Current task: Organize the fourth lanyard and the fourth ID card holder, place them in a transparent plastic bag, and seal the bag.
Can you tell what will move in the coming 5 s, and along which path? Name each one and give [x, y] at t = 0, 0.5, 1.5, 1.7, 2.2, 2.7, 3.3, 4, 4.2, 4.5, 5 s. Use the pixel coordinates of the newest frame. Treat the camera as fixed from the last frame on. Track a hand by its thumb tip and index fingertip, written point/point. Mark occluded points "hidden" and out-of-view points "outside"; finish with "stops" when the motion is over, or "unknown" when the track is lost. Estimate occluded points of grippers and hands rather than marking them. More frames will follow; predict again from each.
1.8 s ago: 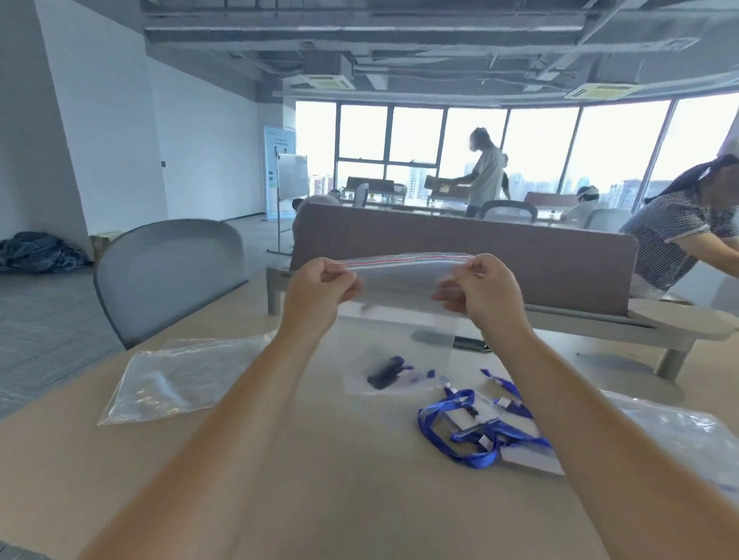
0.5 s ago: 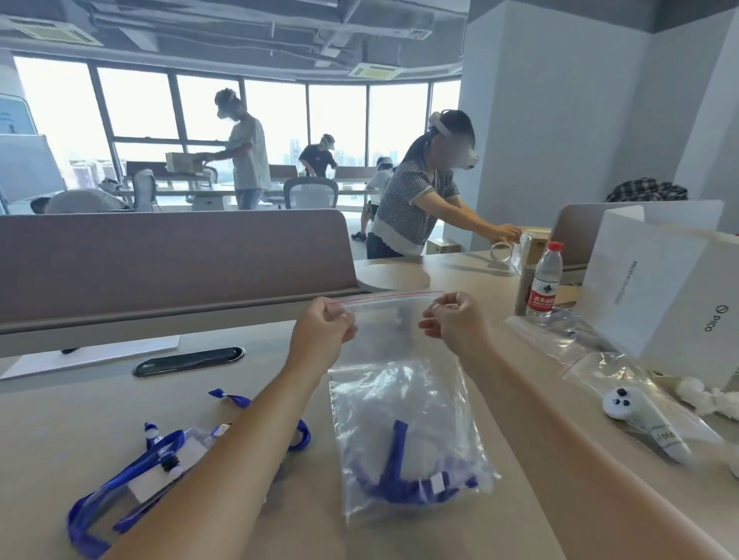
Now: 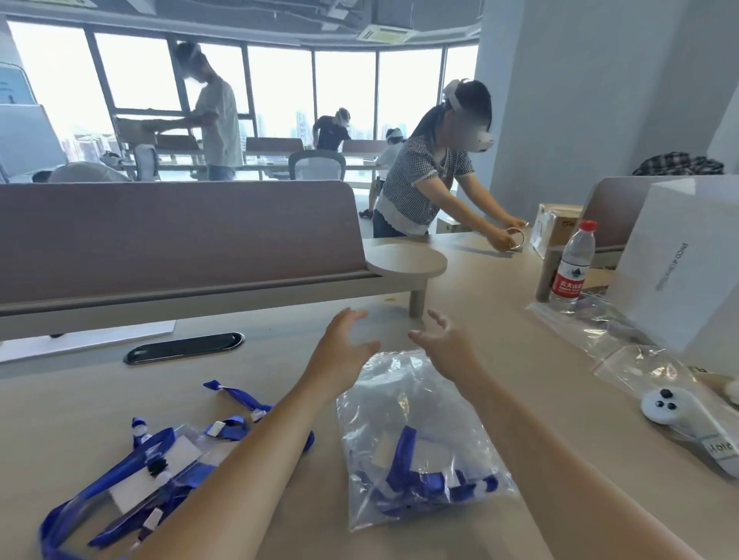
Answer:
blue lanyard: [98, 502] [98, 502] [98, 502] [98, 502] [101, 543] [82, 559] outside outside outside outside outside
clear ID card holder with white card: [154, 473] [154, 473] [154, 473] [154, 472] [162, 465] [194, 419] [73, 468] [7, 463] [24, 460] [4, 468] outside
left hand: [377, 338]/[366, 309] [233, 384]/[248, 390] [90, 463]/[109, 461] [102, 460]/[117, 462] [104, 470]/[115, 478] [108, 455]/[123, 453] [18, 479]/[8, 492] outside outside outside outside/[6, 474]
right hand: [409, 331]/[427, 312] [283, 383]/[288, 369] [149, 462]/[191, 425] [151, 467]/[193, 428] [193, 435]/[191, 412] [235, 395]/[231, 371] [146, 453]/[138, 441] [127, 463]/[118, 478] [67, 428]/[61, 440] [12, 457]/outside outside

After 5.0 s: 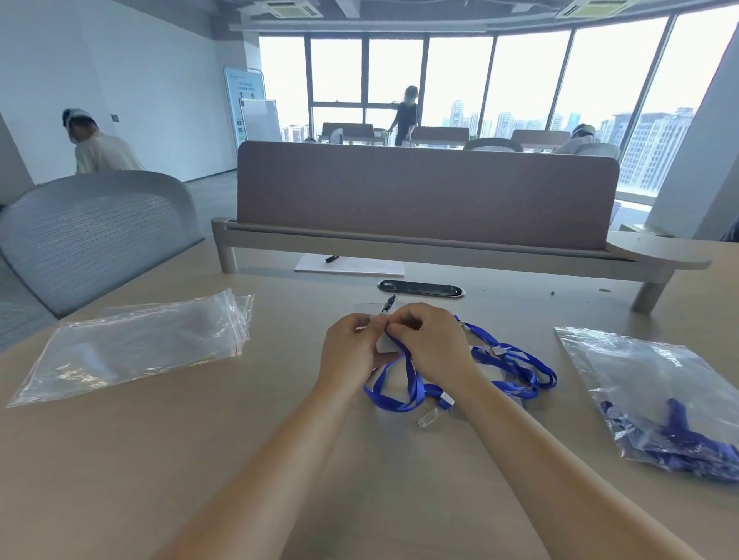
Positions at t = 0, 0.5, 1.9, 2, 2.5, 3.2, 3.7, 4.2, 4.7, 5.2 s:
blue lanyard: [395, 372] [395, 379] [387, 343] [389, 339] [411, 337] [359, 329] [336, 366] [264, 372] [203, 374] [227, 330]
clear ID card holder with white card: [382, 328] [381, 329] [367, 303] [365, 297] [392, 357] [353, 296] [340, 377] [281, 378] [221, 382] [235, 334]
left hand: [381, 317]/[386, 325] [384, 328]/[390, 333] [348, 286]/[345, 292] [346, 276]/[345, 284] [377, 323]/[373, 330] [328, 283]/[331, 286] [337, 341]/[329, 347] [273, 336]/[259, 350] [208, 333]/[203, 341] [195, 295]/[202, 293]
right hand: [392, 323]/[387, 329] [392, 332]/[383, 335] [399, 346]/[400, 344] [397, 347]/[397, 347] [409, 305]/[404, 302] [372, 354]/[360, 351] [362, 324]/[354, 322] [275, 318]/[285, 333] [223, 326]/[221, 333] [252, 296]/[249, 301]

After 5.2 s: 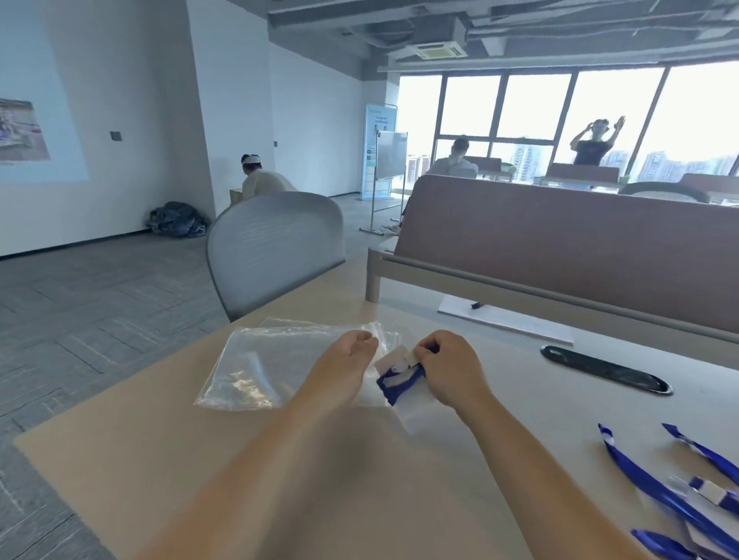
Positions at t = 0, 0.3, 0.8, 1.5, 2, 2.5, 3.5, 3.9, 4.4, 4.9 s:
blue lanyard: [398, 382] [402, 386] [433, 419] [463, 431] [474, 437] [469, 419] [469, 427] [471, 425] [476, 414] [468, 426]
clear ID card holder with white card: [408, 390] [412, 397] [443, 435] [474, 449] [483, 452] [477, 437] [474, 446] [472, 442] [481, 410] [467, 432]
clear zip bag with red seal line: [283, 366] [283, 366] [294, 425] [313, 447] [307, 442] [313, 440] [327, 435] [336, 441] [343, 431] [368, 420]
left hand: [372, 335]/[373, 331] [372, 353]/[379, 362] [388, 409]/[391, 422] [433, 437]/[430, 424] [434, 440]/[430, 450] [421, 427]/[416, 413] [424, 421]/[421, 417] [437, 428]/[441, 426] [431, 421]/[435, 418] [439, 417]/[442, 418]
right hand: [423, 345]/[419, 350] [424, 354]/[422, 360] [456, 381]/[457, 394] [493, 398]/[491, 409] [504, 412]/[501, 419] [500, 401]/[498, 409] [500, 409]/[500, 414] [496, 402]/[497, 413] [514, 390]/[514, 399] [495, 407]/[498, 413]

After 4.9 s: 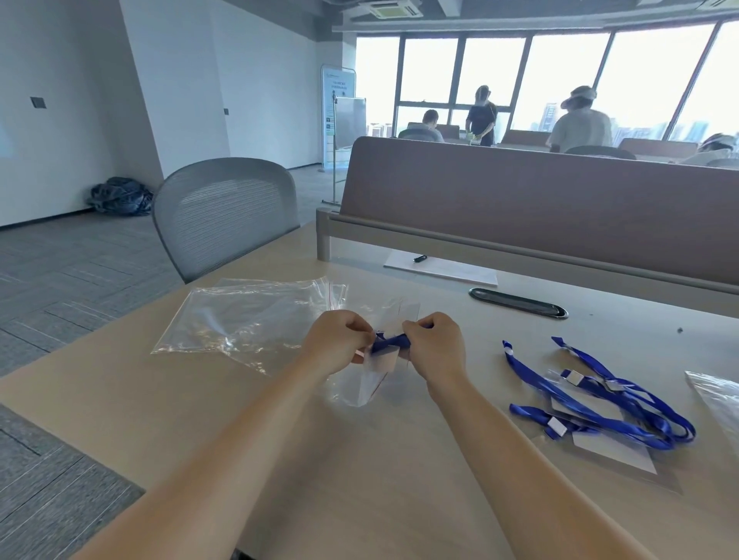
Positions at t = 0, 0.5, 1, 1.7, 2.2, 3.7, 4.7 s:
blue lanyard: [390, 343] [392, 349] [389, 346] [380, 367] [383, 382] [377, 362] [376, 369]
clear ID card holder with white card: [389, 348] [391, 358] [386, 358] [367, 368] [365, 374] [378, 356] [376, 363]
clear zip bag with red seal line: [314, 352] [316, 355] [319, 350] [323, 349] [342, 357] [385, 345] [383, 357]
left hand: [367, 338]/[370, 339] [365, 329]/[363, 330] [371, 321]/[371, 327] [376, 319]/[378, 322] [373, 327]/[374, 328] [354, 316]/[353, 319] [362, 328]/[359, 329]
right hand: [411, 326]/[413, 330] [416, 333]/[419, 336] [408, 331]/[410, 337] [386, 351]/[380, 369] [401, 334]/[390, 324] [432, 320]/[433, 305] [369, 327]/[371, 325]

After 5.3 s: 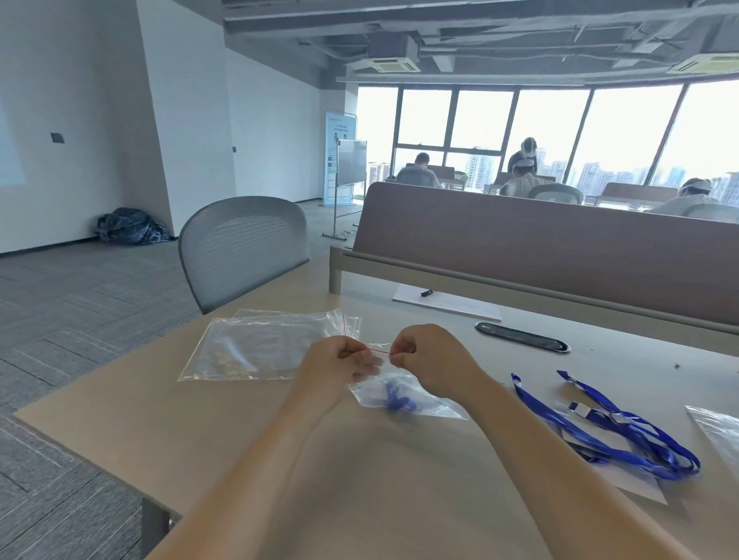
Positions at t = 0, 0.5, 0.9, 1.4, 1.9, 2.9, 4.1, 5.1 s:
clear ID card holder with white card: [398, 393] [395, 395] [395, 399] [396, 400] [399, 404] [406, 401] [412, 398] [416, 398]
clear zip bag with red seal line: [401, 387] [400, 390] [399, 393] [401, 394] [402, 397] [408, 393] [416, 386] [412, 386]
left hand: [366, 356]/[367, 359] [367, 359]/[371, 361] [379, 368]/[382, 367] [375, 368]/[380, 372] [377, 370]/[381, 372] [389, 370]/[386, 360] [394, 358]/[398, 364] [418, 359]/[417, 346]
right hand: [395, 354]/[392, 357] [389, 356]/[387, 359] [385, 359]/[385, 363] [387, 361]/[387, 364] [385, 366]/[389, 372] [413, 373]/[411, 378] [424, 361]/[423, 366] [437, 364]/[437, 370]

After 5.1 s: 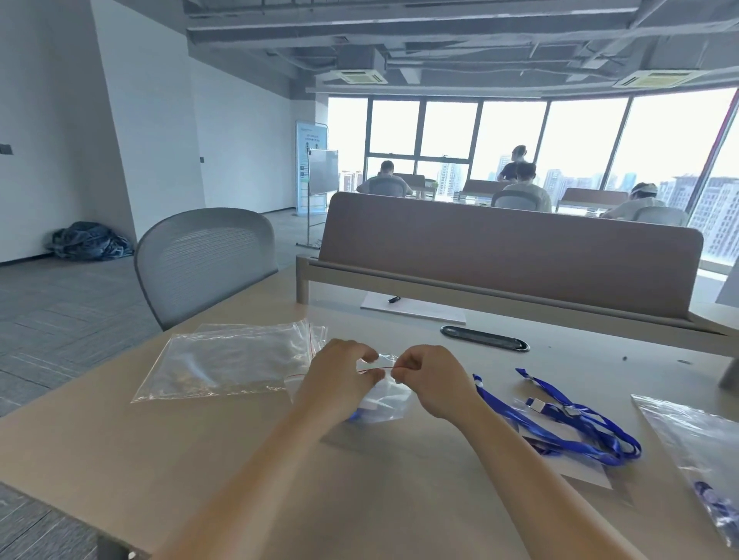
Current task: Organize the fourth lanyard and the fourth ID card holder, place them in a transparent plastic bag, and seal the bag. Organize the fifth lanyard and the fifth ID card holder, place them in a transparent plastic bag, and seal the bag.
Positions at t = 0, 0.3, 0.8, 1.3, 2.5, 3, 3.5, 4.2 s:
blue lanyard: [360, 412] [364, 411] [362, 414] [369, 415] [628, 449] outside outside outside
clear ID card holder with white card: [376, 404] [379, 403] [376, 404] [371, 407] [649, 463] outside outside outside
clear zip bag with red seal line: [372, 393] [373, 391] [372, 390] [373, 391] [674, 389] outside outside outside
left hand: [377, 365]/[376, 352] [372, 361]/[377, 367] [375, 359]/[380, 363] [331, 363]/[327, 365] [570, 238]/[573, 246] outside outside/[726, 336] [698, 367]/[720, 372]
right hand: [396, 369]/[396, 375] [402, 367]/[401, 370] [407, 365]/[402, 369] [443, 345]/[436, 355] outside outside outside outside

